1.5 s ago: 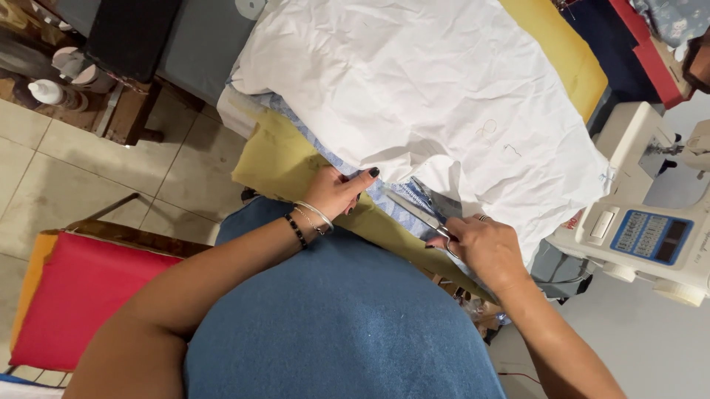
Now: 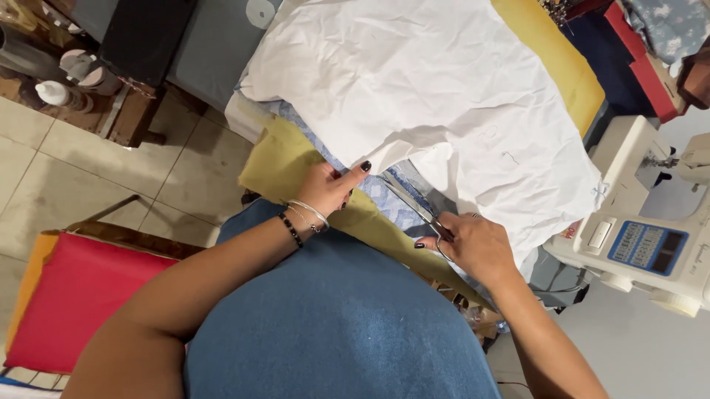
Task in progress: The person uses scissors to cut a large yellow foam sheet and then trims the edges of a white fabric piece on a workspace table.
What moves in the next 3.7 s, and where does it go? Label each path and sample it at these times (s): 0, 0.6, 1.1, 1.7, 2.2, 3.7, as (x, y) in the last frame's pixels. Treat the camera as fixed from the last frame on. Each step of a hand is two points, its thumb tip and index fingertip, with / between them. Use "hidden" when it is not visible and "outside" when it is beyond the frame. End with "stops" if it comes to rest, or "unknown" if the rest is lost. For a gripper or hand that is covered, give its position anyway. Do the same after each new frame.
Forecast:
metal scissors: (422, 213) (420, 214) (395, 177) (441, 125) (409, 204) (375, 110)
left hand: (365, 170)/(351, 190) (365, 172)/(353, 189) (364, 182)/(347, 194) (350, 163)/(331, 172) (346, 153)/(330, 171) (350, 166)/(339, 181)
right hand: (423, 243)/(451, 244) (425, 244)/(446, 241) (391, 173)/(386, 161) (426, 164)/(447, 158) (405, 234)/(434, 234) (382, 138)/(389, 130)

